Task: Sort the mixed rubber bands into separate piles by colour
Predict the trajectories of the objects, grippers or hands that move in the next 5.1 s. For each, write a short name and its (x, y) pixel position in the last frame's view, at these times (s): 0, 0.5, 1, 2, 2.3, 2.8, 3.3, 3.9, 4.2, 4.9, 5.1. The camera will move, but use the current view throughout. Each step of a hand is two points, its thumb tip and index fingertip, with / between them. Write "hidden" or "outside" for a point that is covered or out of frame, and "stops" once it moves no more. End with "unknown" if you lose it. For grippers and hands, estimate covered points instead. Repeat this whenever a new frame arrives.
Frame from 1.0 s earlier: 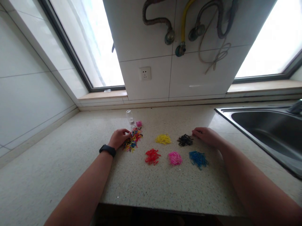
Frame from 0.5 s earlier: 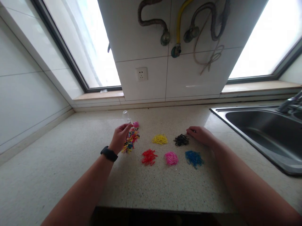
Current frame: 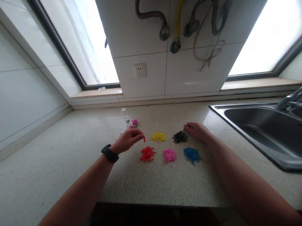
red rubber band: (144, 139) (143, 151) hidden hidden hidden hidden hidden hidden hidden hidden hidden
pink rubber band: hidden hidden hidden hidden hidden hidden hidden (145, 129) (164, 125) (173, 127) (175, 130)
left hand: (144, 136)/(143, 140) (144, 152)/(142, 153) (133, 129)/(132, 134) (119, 126)/(121, 130) stops
right hand: (185, 127)/(185, 130) (184, 127)/(185, 130) (184, 126)/(185, 130) (185, 127)/(185, 130) (184, 128)/(184, 129) (161, 128)/(160, 128) (137, 130)/(139, 129) (145, 128)/(146, 128) (164, 126)/(165, 127) (176, 129)/(176, 130) (175, 131)/(177, 132)

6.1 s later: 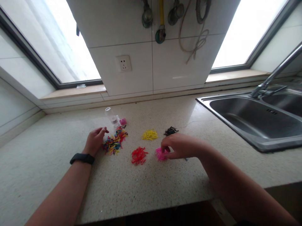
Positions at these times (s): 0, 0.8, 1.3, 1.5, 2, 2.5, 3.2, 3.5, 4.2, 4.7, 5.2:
yellow rubber band: hidden hidden hidden hidden hidden hidden hidden hidden (134, 135) (137, 133) (142, 127)
left hand: (106, 129)/(108, 133) (107, 128)/(108, 133) (107, 128)/(109, 133) (107, 129)/(109, 133) (113, 133)/(113, 134) (118, 136)/(118, 135) (117, 137)/(117, 136) (117, 137)/(117, 136) (132, 134)/(132, 134) (134, 138)/(134, 136) (140, 144)/(143, 130)
right hand: (166, 155)/(166, 155) (167, 157)/(162, 152) (170, 133)/(169, 133) (175, 124)/(173, 125) (179, 116)/(178, 117) stops

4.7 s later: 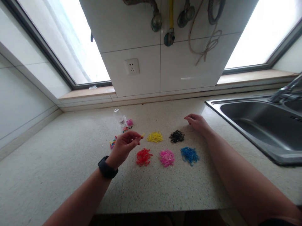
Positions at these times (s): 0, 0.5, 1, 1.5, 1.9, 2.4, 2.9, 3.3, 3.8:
yellow rubber band: (143, 135) (148, 130) hidden hidden hidden hidden hidden hidden hidden
red rubber band: hidden hidden hidden hidden hidden hidden hidden (128, 148) (156, 145)
left hand: (139, 140)/(139, 138) (146, 146)/(149, 133) (150, 149)/(153, 136) (138, 140)/(144, 140) (120, 137)/(127, 143) (115, 139)/(120, 147) (109, 137)/(119, 145) (109, 138)/(118, 145) (110, 139)/(120, 147)
right hand: (185, 118)/(185, 120) (186, 118)/(185, 120) (185, 118)/(185, 120) (185, 118)/(186, 120) (185, 119)/(184, 120) (161, 128)/(161, 128) (127, 150)/(131, 146) (131, 147)/(133, 146) (158, 148)/(159, 150)

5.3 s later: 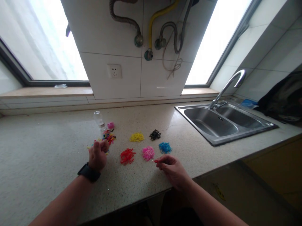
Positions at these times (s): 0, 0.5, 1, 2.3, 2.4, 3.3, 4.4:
red rubber band: (155, 161) (154, 163) (144, 163) hidden hidden hidden hidden
left hand: (95, 143)/(103, 153) (96, 142)/(103, 152) (98, 141)/(103, 153) (103, 141)/(106, 153) (103, 141)/(106, 152) (102, 135)/(102, 137) (106, 137)/(107, 137)
right hand: (157, 166)/(159, 163) (157, 166)/(158, 162) (146, 165)/(145, 163) (125, 189)/(122, 169) (127, 185)/(123, 169) (179, 136)/(177, 134) (177, 138)/(174, 137)

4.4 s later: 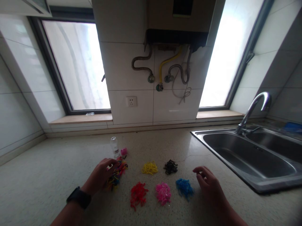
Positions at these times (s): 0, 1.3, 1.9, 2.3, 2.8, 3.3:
pink rubber band: hidden (148, 180) (155, 192) (163, 199) hidden hidden
left hand: (117, 165)/(118, 165) (145, 184)/(144, 181) (153, 195)/(152, 193) (162, 204)/(164, 201) (164, 211)/(168, 199) outside

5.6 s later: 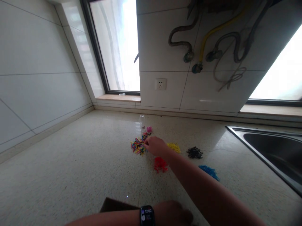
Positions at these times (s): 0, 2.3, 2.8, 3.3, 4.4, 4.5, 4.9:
blue rubber band: hidden (201, 148) (200, 149) (203, 146) (214, 173) (214, 174) hidden
right hand: (145, 146)/(146, 147) (205, 150)/(203, 150) (205, 152)/(202, 151) (207, 150)/(205, 149) (218, 176)/(214, 174) (217, 174)/(215, 171) (214, 145)/(214, 149)

